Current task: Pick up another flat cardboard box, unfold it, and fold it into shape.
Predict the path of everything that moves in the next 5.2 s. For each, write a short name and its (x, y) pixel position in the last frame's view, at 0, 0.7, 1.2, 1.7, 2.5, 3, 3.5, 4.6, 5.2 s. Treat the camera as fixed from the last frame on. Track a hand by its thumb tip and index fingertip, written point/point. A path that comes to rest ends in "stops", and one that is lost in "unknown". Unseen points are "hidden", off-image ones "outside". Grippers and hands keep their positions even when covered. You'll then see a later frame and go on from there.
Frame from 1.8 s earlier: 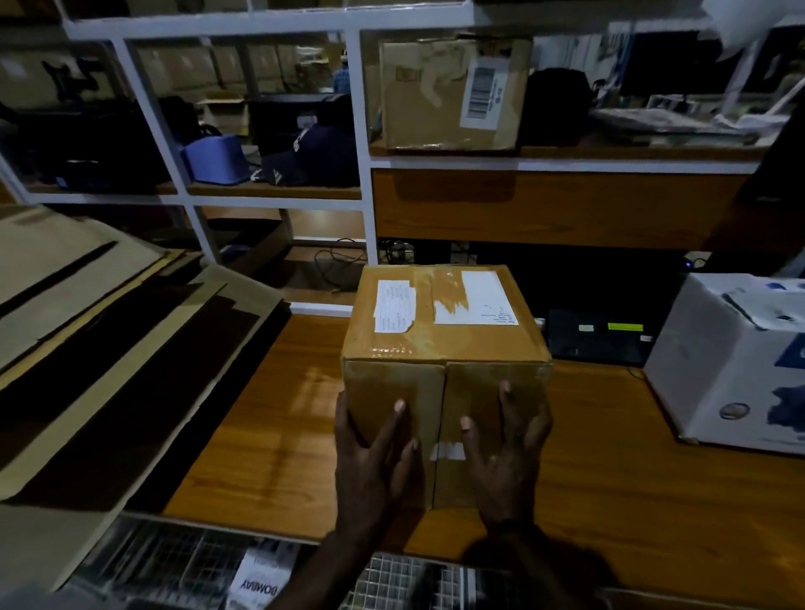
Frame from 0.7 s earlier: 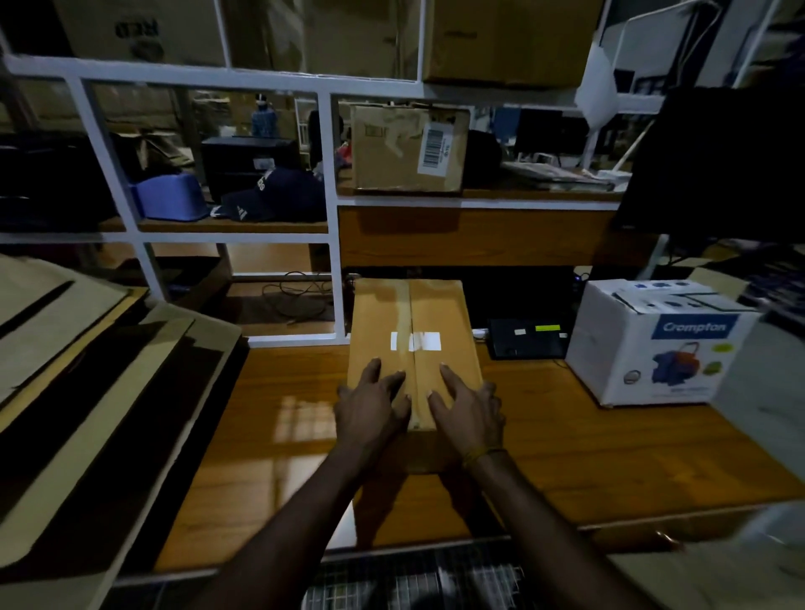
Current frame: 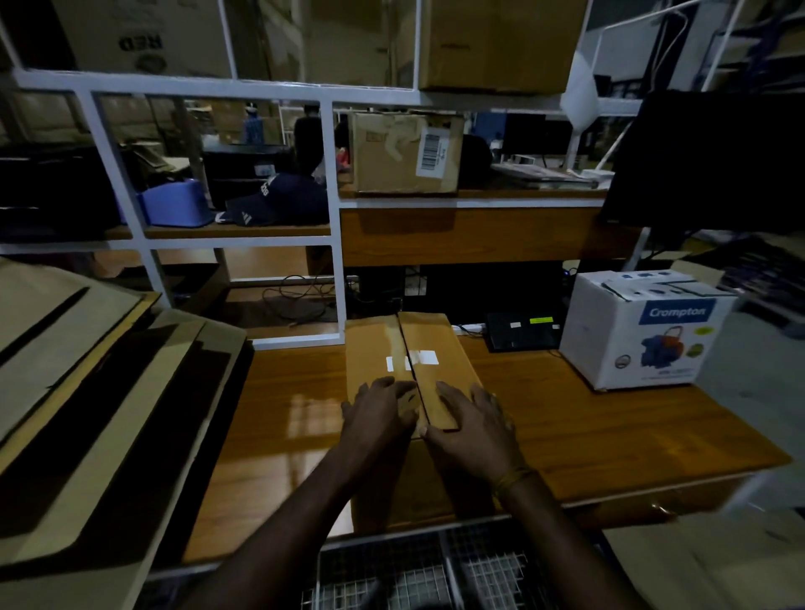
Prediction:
brown cardboard box: (415, 413) (426, 403) (436, 401) (428, 402) (436, 389) (447, 381) (419, 391) (422, 393) (411, 405)
left hand: (415, 411)/(413, 380) (481, 411)/(487, 351) (480, 408)/(506, 390) (480, 409)/(501, 394) (434, 419)/(416, 401) (373, 400)/(364, 349) (331, 420)/(299, 402) (387, 395)/(382, 350) (387, 411)/(392, 415)
right hand: (424, 420)/(441, 379) (495, 395)/(499, 349) (508, 401)/(526, 384) (491, 437)/(501, 402) (437, 402)/(425, 388) (378, 409)/(371, 342) (340, 419)/(317, 395) (397, 389)/(398, 353) (412, 407)/(427, 424)

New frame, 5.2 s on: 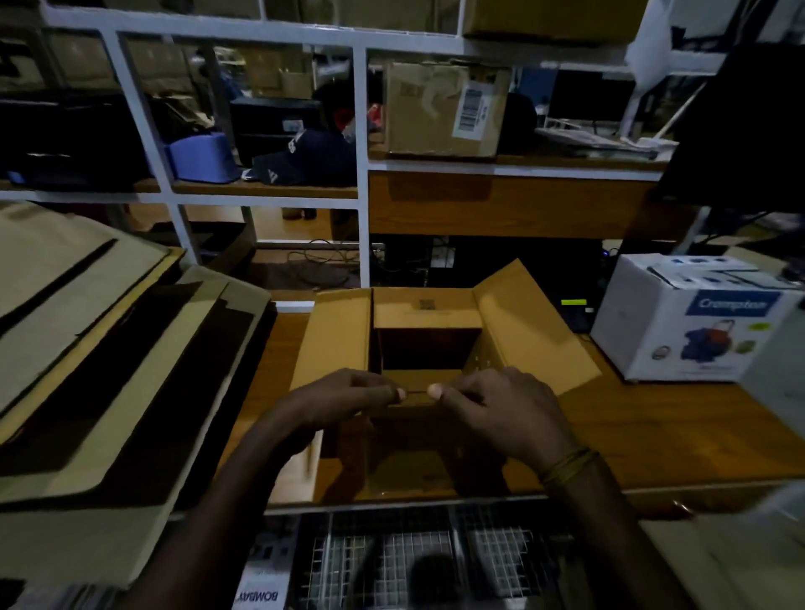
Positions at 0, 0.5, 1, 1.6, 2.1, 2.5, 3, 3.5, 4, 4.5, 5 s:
brown cardboard box: (430, 384) (428, 390) (430, 388) (438, 382) (442, 378) (450, 365) stops
left hand: (404, 388)/(409, 391) (402, 443)/(405, 409) (416, 424)/(398, 407) (404, 374)/(399, 344) (424, 340)/(411, 296) (405, 307)/(417, 261) (397, 307)/(407, 271) (396, 295)/(401, 270) (398, 308)/(400, 270) (410, 337)/(401, 304) (434, 380)/(412, 359)
right hand: (432, 386)/(445, 405) (459, 440)/(444, 408) (443, 413)/(450, 415) (450, 371)/(458, 350) (447, 331)/(460, 299) (467, 310)/(465, 271) (479, 295)/(466, 268) (468, 283)/(463, 278) (464, 287)/(462, 277) (479, 348)/(490, 321) (499, 416)/(509, 370)

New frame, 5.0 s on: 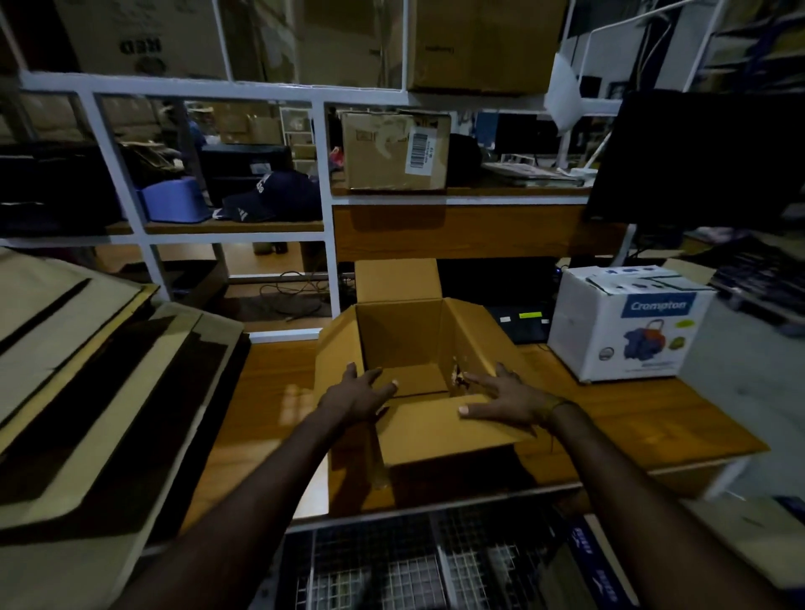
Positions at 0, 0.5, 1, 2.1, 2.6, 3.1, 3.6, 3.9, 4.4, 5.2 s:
brown cardboard box: (415, 375) (416, 378) (421, 372) (306, 362) (159, 360) outside hidden outside outside outside
left hand: (398, 387)/(378, 372) (402, 439)/(390, 400) (404, 434)/(401, 393) (262, 454)/(261, 406) (106, 470)/(93, 416) outside outside outside outside outside
right hand: (457, 414)/(466, 374) (448, 431)/(467, 392) (452, 427)/(467, 392) (317, 448)/(343, 412) (185, 476)/(219, 427) outside outside outside outside outside

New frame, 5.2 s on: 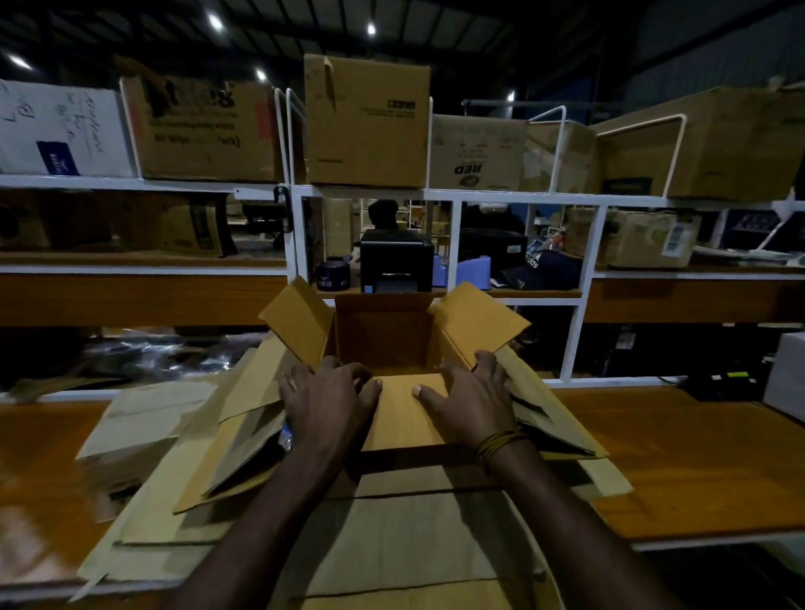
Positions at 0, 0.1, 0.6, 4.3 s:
brown cardboard box: (390, 358) (389, 356) (392, 348) (406, 370)
left hand: (381, 379)/(364, 371) (390, 382)/(368, 376) (391, 339)/(377, 351) (391, 352)/(392, 319)
right hand: (418, 385)/(442, 365) (422, 378)/(444, 361) (438, 337)/(438, 355) (430, 340)/(408, 331)

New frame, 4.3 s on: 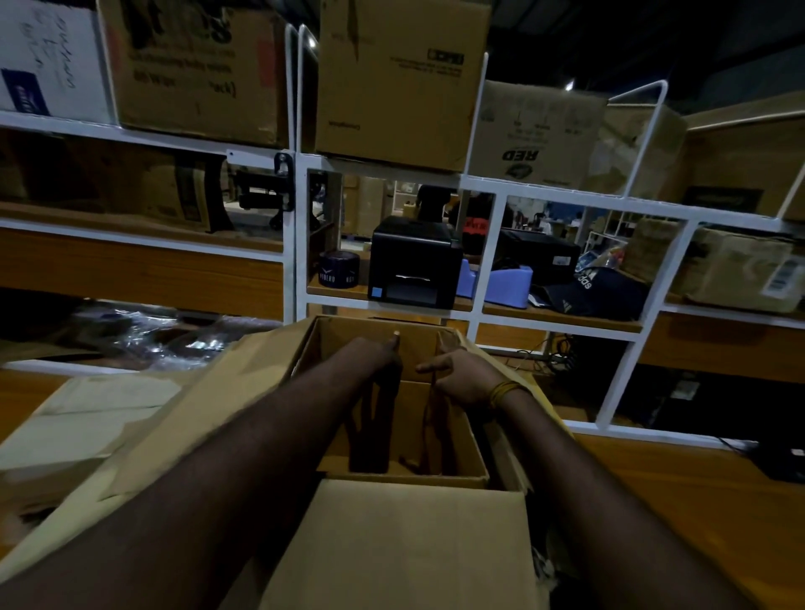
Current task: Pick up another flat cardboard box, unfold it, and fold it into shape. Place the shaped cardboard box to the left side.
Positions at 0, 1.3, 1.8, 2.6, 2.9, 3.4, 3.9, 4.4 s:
brown cardboard box: (409, 402) (372, 395) (378, 390) (376, 382) (376, 382) (376, 382) hidden hidden
left hand: (388, 388)/(397, 340) (493, 479)/(496, 471) (488, 478)/(500, 441) (541, 575)/(551, 510) outside outside outside outside
right hand: (442, 382)/(414, 364) (435, 381)/(418, 361) (435, 381)/(437, 357) (583, 571)/(565, 512) outside outside outside outside

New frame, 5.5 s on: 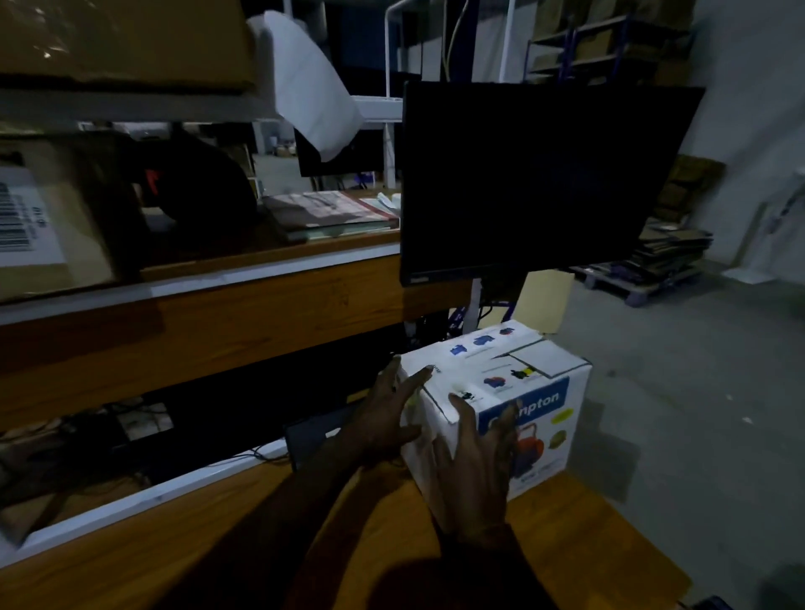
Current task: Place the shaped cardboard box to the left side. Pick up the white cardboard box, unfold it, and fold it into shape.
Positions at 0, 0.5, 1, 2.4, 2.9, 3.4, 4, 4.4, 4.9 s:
white Crompton cardboard box: (494, 421) (501, 429) (447, 521) hidden hidden hidden outside outside outside
left hand: (424, 427)/(428, 363) (454, 446)/(448, 382) (410, 593)/(390, 498) unknown
right hand: (426, 433)/(458, 394) (447, 460)/(487, 428) (427, 601)/(470, 557) unknown

